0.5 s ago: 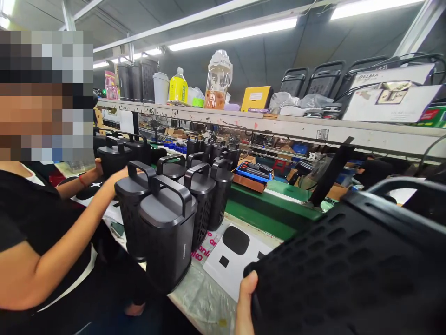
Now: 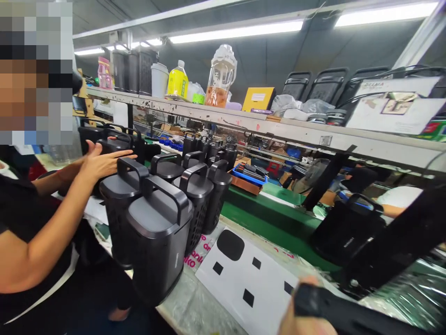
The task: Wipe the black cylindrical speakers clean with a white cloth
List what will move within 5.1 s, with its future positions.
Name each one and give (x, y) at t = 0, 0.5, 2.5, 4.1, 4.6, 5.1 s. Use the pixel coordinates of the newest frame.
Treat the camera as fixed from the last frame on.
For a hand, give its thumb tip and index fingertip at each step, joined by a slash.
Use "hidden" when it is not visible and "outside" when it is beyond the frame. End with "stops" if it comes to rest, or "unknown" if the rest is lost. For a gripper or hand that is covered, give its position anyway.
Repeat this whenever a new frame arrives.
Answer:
black speaker with handle: (345, 267) (333, 253) (292, 175) stops
black speaker with handle: hidden hidden hidden (271, 245) (284, 258) (281, 257)

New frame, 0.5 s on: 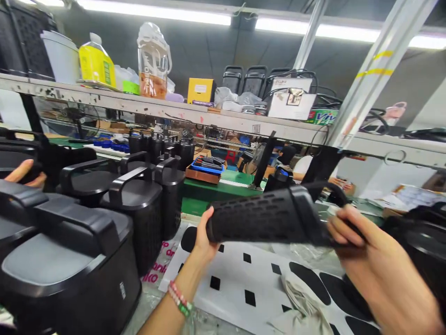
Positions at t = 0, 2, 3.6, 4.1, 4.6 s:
black speaker with handle: (268, 219) (238, 162) stops
black speaker with handle: hidden hidden (218, 234) (228, 243) (225, 244)
left hand: (212, 207)/(220, 207) (233, 198)/(236, 198) (209, 242)/(182, 217) (227, 259)/(192, 221) (223, 258)/(192, 225)

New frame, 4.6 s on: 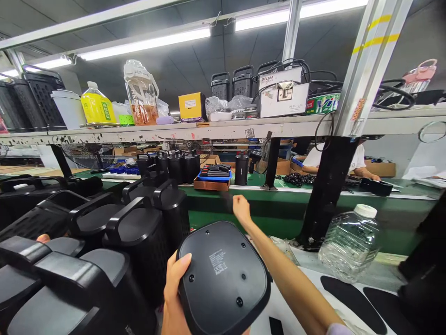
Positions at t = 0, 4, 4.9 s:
black speaker with handle: (223, 279) (282, 294) (282, 293)
left hand: (222, 298)/(185, 260) (282, 333)/(238, 241) outside/(236, 243)
right hand: (226, 196)/(228, 193) (310, 255)/(318, 260) (307, 256)/(315, 260)

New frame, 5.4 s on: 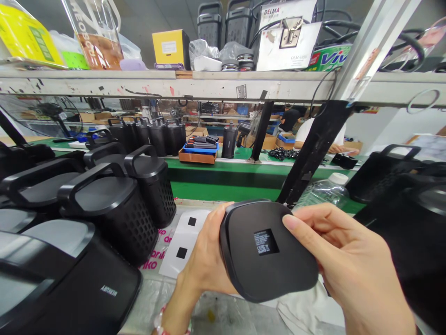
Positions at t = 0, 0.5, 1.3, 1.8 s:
left hand: (260, 291)/(221, 209) (260, 291)/(233, 233) (257, 288)/(233, 228) (268, 285)/(249, 229)
right hand: (283, 215)/(291, 221) (281, 217)/(289, 226) (279, 216)/(285, 228) (290, 197)/(316, 200)

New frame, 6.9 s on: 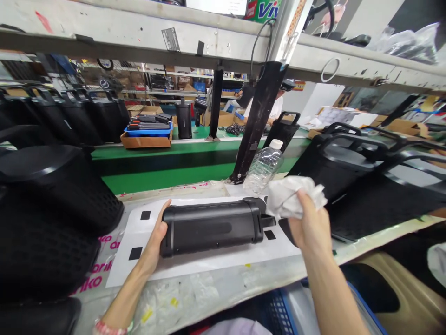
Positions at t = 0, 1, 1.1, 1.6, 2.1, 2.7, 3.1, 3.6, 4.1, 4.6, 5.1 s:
white cloth: (293, 197) (203, 198) (204, 197) (205, 195) (205, 195) (206, 200) (207, 211) (206, 212) (206, 211) (205, 210) (205, 219)
black speaker with handle: hidden (227, 224) (230, 224) (236, 224) (236, 224) (236, 228) (238, 234) (237, 235) (236, 235) (235, 234) (232, 234)
right hand: (305, 185)/(299, 181) (209, 203)/(210, 204) (210, 201)/(213, 202) (209, 198)/(215, 202) (210, 199)/(215, 201) (214, 206)/(216, 205) (218, 215)/(215, 215) (217, 216)/(215, 217) (217, 215)/(215, 216) (217, 215)/(214, 216) (214, 226)/(212, 211)

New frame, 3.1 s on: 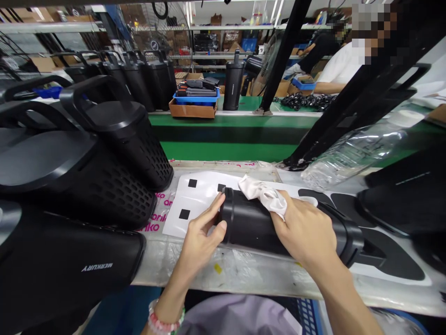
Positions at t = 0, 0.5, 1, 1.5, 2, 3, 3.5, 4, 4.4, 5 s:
white cloth: (263, 195) (263, 195) (262, 195) (262, 194) (264, 204) hidden hidden hidden (304, 192) (301, 188)
black speaker with handle: (286, 226) (285, 226) (284, 226) (282, 225) (279, 224) (275, 216) (275, 216) (275, 216) (269, 205) (269, 203)
left hand: (226, 218)/(224, 194) (228, 219)/(225, 196) (228, 218)/(225, 195) (226, 216)/(225, 194) (225, 225)/(226, 205) unknown
right hand: (279, 202)/(273, 202) (279, 204)/(274, 204) (279, 203)/(274, 203) (278, 203)/(273, 202) (277, 215)/(275, 197) unknown

